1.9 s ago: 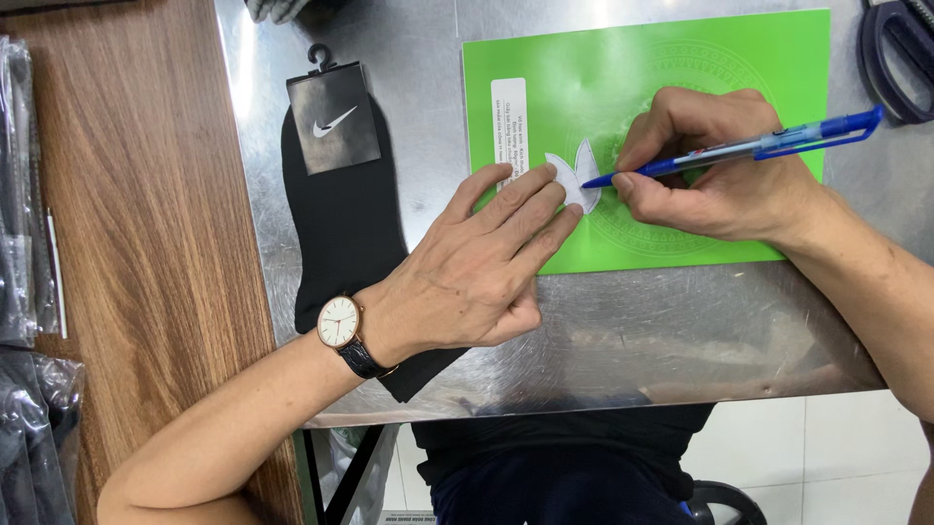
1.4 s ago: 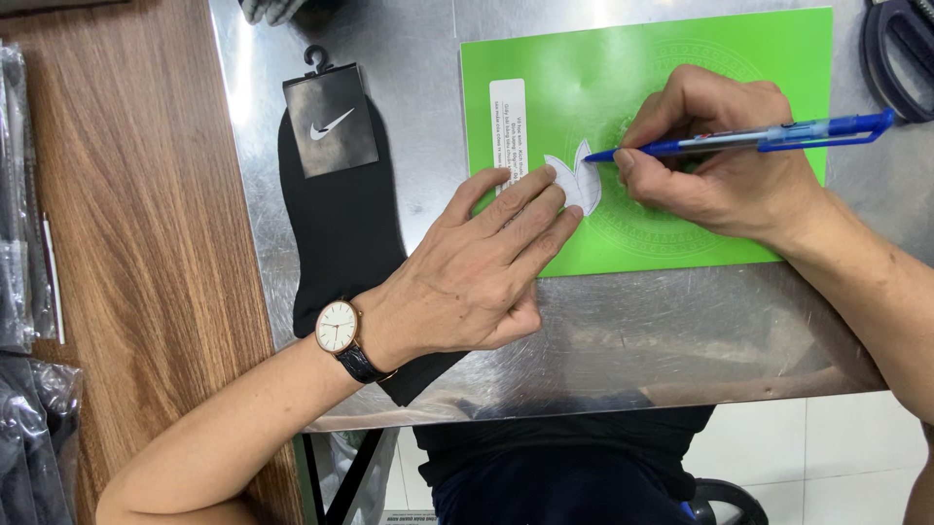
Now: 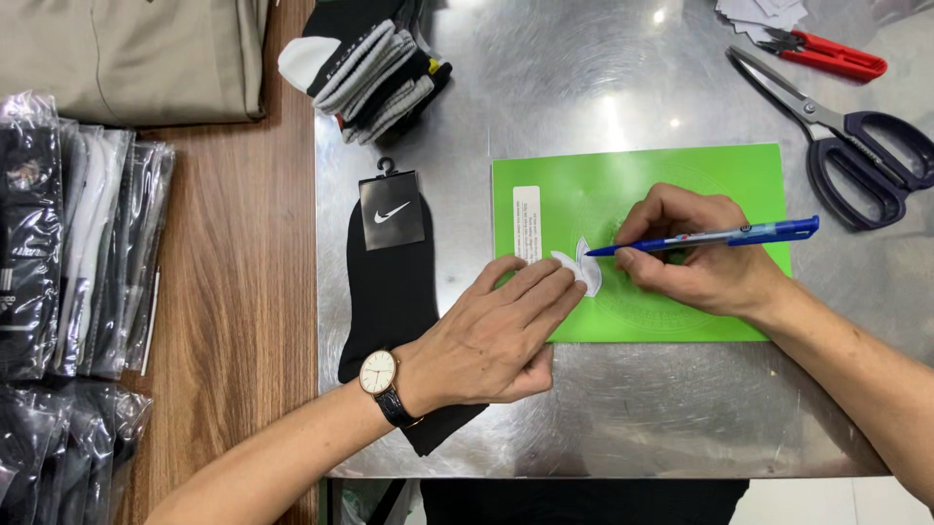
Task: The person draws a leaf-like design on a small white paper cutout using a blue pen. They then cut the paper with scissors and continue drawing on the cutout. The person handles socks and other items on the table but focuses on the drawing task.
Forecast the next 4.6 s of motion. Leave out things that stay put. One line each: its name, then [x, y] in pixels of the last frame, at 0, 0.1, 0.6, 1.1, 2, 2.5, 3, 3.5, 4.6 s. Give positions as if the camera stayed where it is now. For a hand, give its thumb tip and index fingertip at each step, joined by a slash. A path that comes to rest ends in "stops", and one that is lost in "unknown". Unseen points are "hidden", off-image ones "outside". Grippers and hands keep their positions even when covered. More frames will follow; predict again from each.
blue ballpoint pen: [702, 239] [698, 231] [698, 230] [695, 232] [703, 245] [709, 234] [709, 244] [705, 217] [692, 205]
white leaf-shaped paper cutout: [581, 270] [578, 265] [583, 268] [579, 273] [575, 262] [579, 261] [580, 262] [574, 246] [571, 248]
right hand: [623, 259]/[633, 244] [625, 257]/[633, 246] [626, 246]/[629, 232] [623, 250]/[625, 236] [618, 272]/[635, 263] [621, 248]/[636, 238] [621, 267]/[637, 255] [629, 244]/[638, 230] [619, 234]/[625, 223]

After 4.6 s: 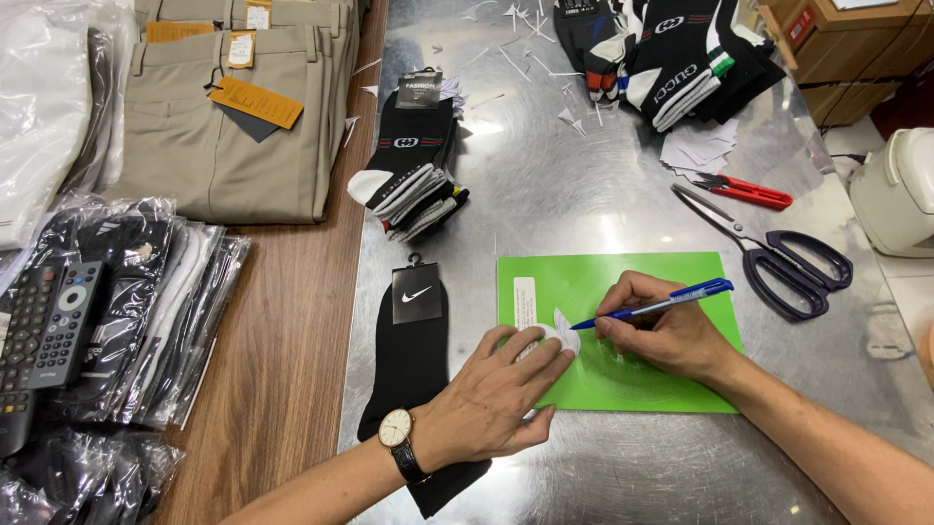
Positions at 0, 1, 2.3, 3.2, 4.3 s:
blue ballpoint pen: [651, 306] [653, 315] [656, 326] [667, 354] [661, 349]
white leaf-shaped paper cutout: [560, 334] [564, 343] [556, 366] stops
left hand: [547, 415]/[567, 354] [557, 428]/[576, 365] [553, 441]/[565, 379] stops
right hand: [600, 330]/[605, 323] [604, 338]/[604, 330] [604, 346]/[613, 338] [606, 379]/[619, 371] [604, 377]/[617, 369]

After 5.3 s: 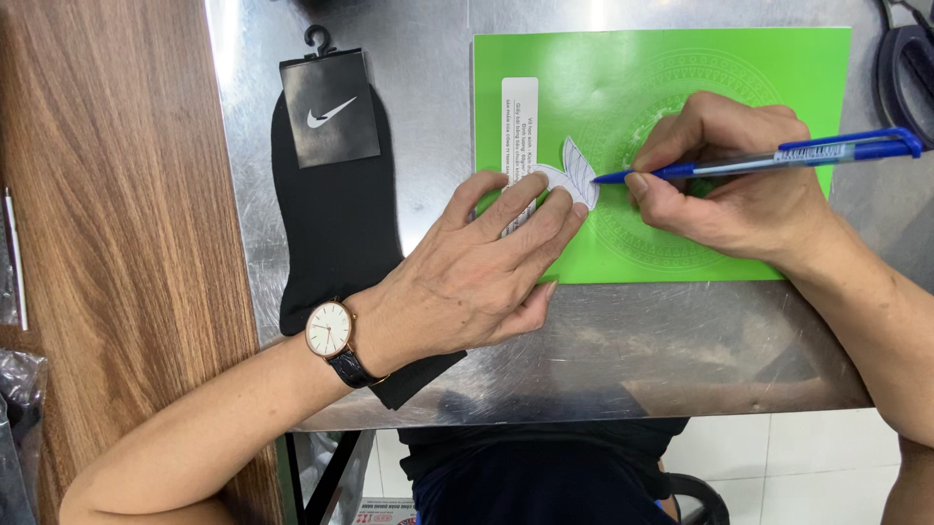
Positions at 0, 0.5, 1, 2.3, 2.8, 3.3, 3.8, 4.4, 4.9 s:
blue ballpoint pen: [756, 163] [749, 170] [761, 155] [747, 142] [751, 191] [750, 197] [752, 185] [747, 177] [758, 177]
white leaf-shaped paper cutout: [574, 181] [572, 179] [590, 204] stops
left hand: [544, 285]/[577, 209] [545, 285]/[578, 210] [544, 306]/[576, 232] [550, 309]/[572, 237] [547, 306]/[571, 236] [550, 304]/[570, 235] [551, 304]/[571, 235] [555, 308]/[574, 237] [557, 304]/[579, 235]
right hand: [633, 183]/[659, 173] [631, 199]/[653, 188] [637, 190]/[662, 178] [628, 178]/[655, 168] [628, 199]/[636, 182] [628, 213]/[660, 199] [623, 196]/[657, 184] [619, 185]/[654, 173] [632, 203]/[663, 194]

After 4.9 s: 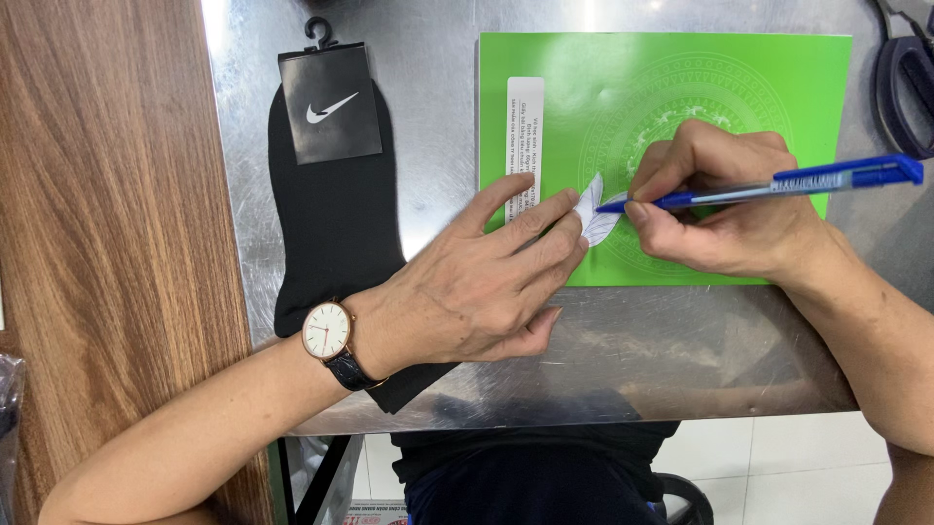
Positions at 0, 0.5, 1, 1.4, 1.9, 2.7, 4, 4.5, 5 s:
blue ballpoint pen: [759, 190] [759, 175] [757, 169] [766, 172] [750, 189] [751, 189] [740, 192] [742, 202] [734, 192]
left hand: [554, 311]/[579, 243] [555, 310]/[576, 242] [554, 313]/[575, 243] [551, 309]/[575, 244] [554, 310]/[574, 249] [555, 311]/[574, 249] [551, 307]/[565, 252] [547, 300]/[552, 256] [546, 292]/[552, 257]
right hand: [632, 211]/[663, 203] [633, 201]/[660, 192] [629, 182]/[663, 173] [640, 195]/[671, 192] [628, 222]/[657, 212] [631, 211]/[657, 201] [617, 211]/[645, 203] [621, 231]/[650, 220] [614, 224]/[640, 211]

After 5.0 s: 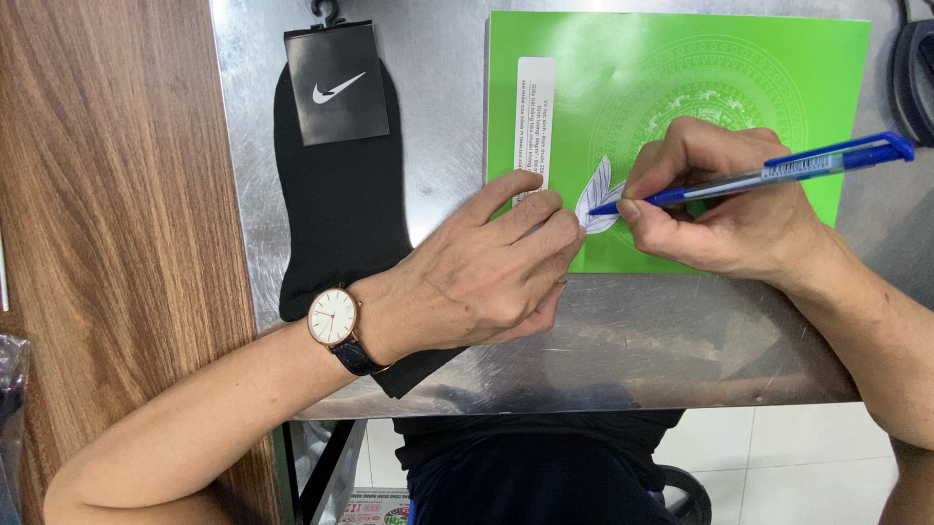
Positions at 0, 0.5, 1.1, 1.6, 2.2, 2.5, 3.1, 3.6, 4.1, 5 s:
blue ballpoint pen: [750, 181] [743, 194] [770, 180] [753, 198] [748, 198] [752, 190] [753, 190] [751, 188] [748, 188] [744, 202]
white leaf-shaped paper cutout: [597, 201] [597, 205] [578, 196] [572, 189] [569, 187] [569, 188] [574, 193] [575, 193] [573, 195] [576, 202]
left hand: [552, 282]/[559, 246] [553, 285]/[564, 245] [546, 284]/[574, 231] [548, 278]/[576, 219] [545, 278]/[570, 219] [544, 279]/[571, 221] [546, 280]/[573, 222] [546, 281]/[570, 229] [547, 281]/[568, 233] [545, 284]/[566, 240]
right hand: [624, 213]/[651, 200] [624, 228]/[652, 216] [641, 200]/[665, 185] [632, 221]/[651, 204] [630, 218]/[648, 204] [632, 200]/[654, 188] [631, 213]/[654, 200] [629, 204]/[651, 190] [628, 197]/[649, 185] [626, 226]/[647, 212]

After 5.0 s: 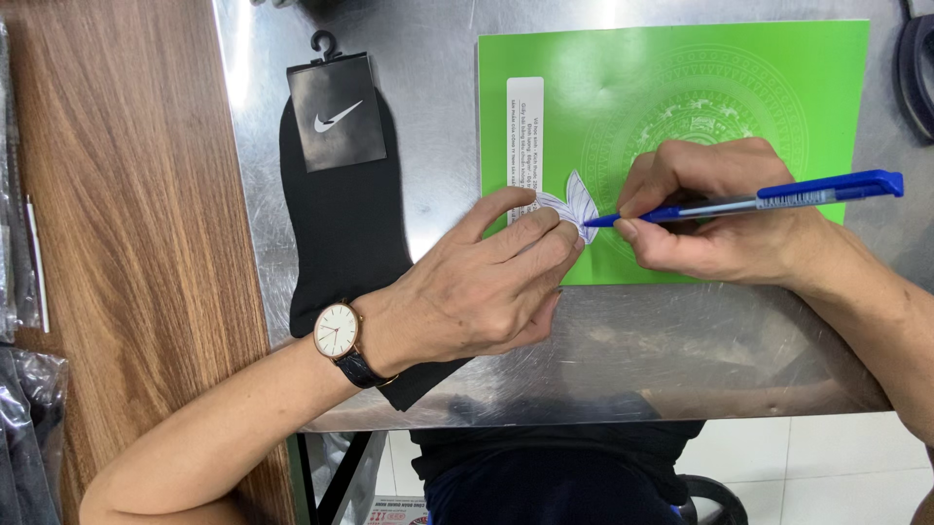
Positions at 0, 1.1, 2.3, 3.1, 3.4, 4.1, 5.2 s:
blue ballpoint pen: [743, 206] [732, 191] [726, 205] [732, 188] [768, 164] [741, 196] [755, 194]
left hand: [545, 293]/[563, 249] [543, 289]/[567, 243] [545, 292]/[567, 250] [547, 292]/[570, 250] [543, 313]/[570, 245] [550, 339]/[563, 252] [547, 330]/[552, 262]
right hand: [624, 233]/[646, 218] [612, 198]/[635, 185] [614, 222]/[632, 207] [618, 209]/[637, 194] [640, 205]/[661, 193] [617, 230]/[639, 214] [625, 223]/[647, 213]

